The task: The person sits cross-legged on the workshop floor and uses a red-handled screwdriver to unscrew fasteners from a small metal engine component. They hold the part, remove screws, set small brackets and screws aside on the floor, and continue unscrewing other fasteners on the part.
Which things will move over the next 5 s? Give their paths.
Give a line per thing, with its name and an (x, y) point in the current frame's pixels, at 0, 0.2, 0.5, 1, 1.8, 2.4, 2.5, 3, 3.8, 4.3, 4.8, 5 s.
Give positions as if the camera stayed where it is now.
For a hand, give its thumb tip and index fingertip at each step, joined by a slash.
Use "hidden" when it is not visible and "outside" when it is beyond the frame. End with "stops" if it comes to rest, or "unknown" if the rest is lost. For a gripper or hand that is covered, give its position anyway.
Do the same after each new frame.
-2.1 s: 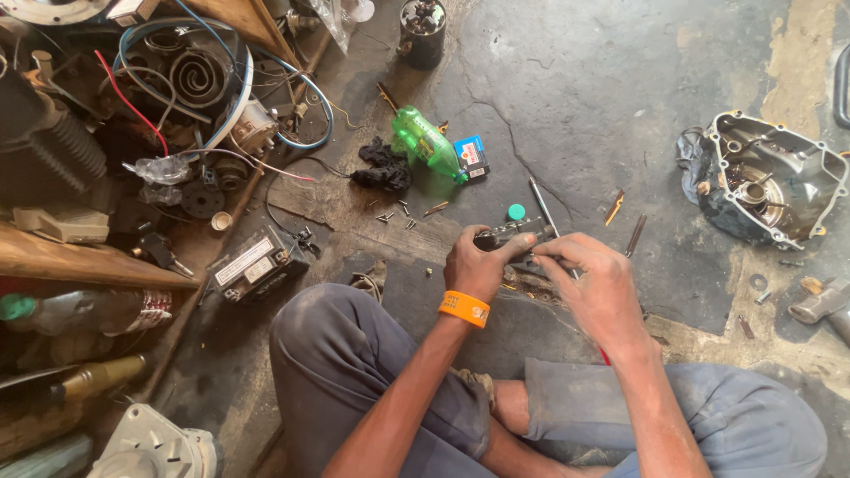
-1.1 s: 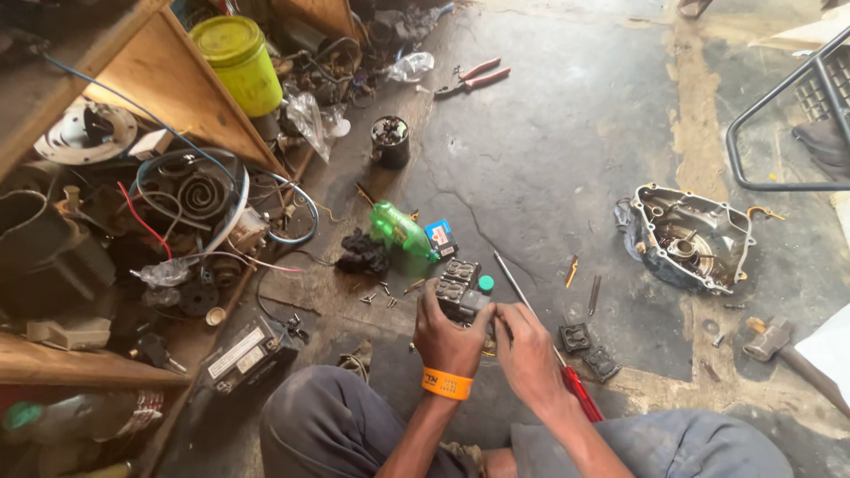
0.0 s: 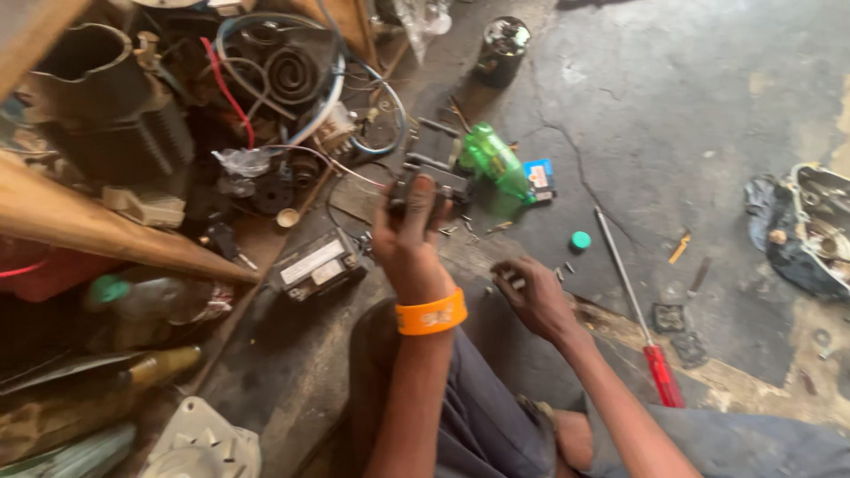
small metal engine component: (428, 183) (435, 181) (447, 179) (438, 197) (586, 300) (580, 322) (581, 322) (582, 319) (585, 279) (596, 273) (567, 277) (566, 270)
red-handled screwdriver: (639, 312) (639, 312) (639, 312) (639, 312) (639, 312) (639, 312) (639, 312) (639, 312) (639, 312) (639, 312) (621, 302) (620, 302)
small metal screw: hidden hidden hidden hidden (638, 297) (608, 316) (607, 314) (613, 315) (613, 302) (610, 304) hidden hidden
left hand: (416, 186)/(404, 178) (417, 185)/(412, 180) (428, 186)/(424, 182) (415, 190)/(418, 186) (610, 305)/(595, 293) (594, 312)/(590, 312) (595, 311)/(590, 312) (603, 311)/(592, 308) (603, 307)/(597, 279) (606, 308)/(606, 280) (584, 282)/(572, 262) (582, 278)/(578, 258)
right hand: (499, 279)/(497, 269) (486, 249)/(481, 235) (480, 247)/(484, 240) (472, 246)/(479, 245) (648, 305)/(641, 294) (619, 319)/(616, 310) (618, 319)/(617, 308) (625, 321)/(619, 305) (620, 302)/(615, 306) (616, 299)/(603, 312) (627, 358)/(637, 341) (660, 351)/(658, 335)

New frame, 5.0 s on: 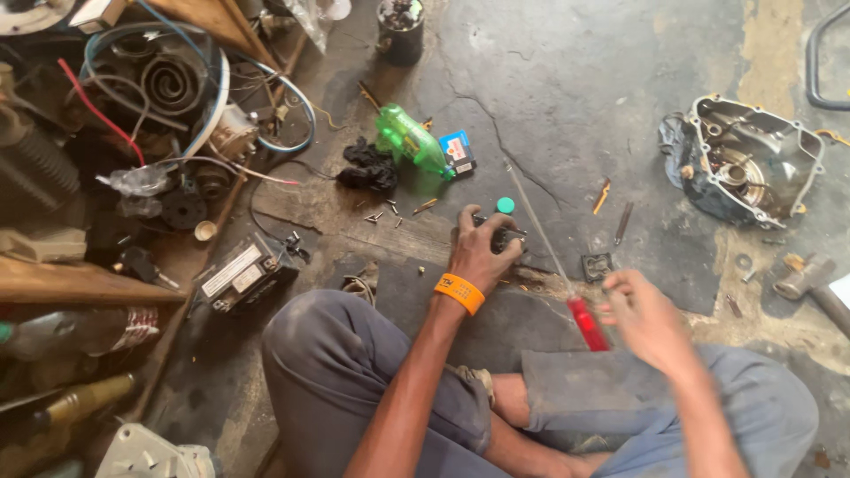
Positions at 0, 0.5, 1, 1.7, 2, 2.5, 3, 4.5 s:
red-handled screwdriver: (555, 259) (557, 247) (643, 339) (630, 352) (629, 351) (631, 349) (676, 332) (645, 382)
left hand: (517, 242)/(513, 223) (518, 243)/(519, 222) (514, 245)/(527, 239) (512, 242)/(524, 237) (512, 241)/(522, 236) (513, 244)/(522, 238) (512, 249)/(494, 216) (508, 265)/(500, 230)
right hand: (604, 300)/(603, 284) (568, 292)/(576, 283) (681, 404)/(681, 366) (673, 418)/(670, 385) (673, 417)/(669, 384) (680, 419)/(673, 381) (760, 399)/(769, 364) (710, 458)/(725, 429)

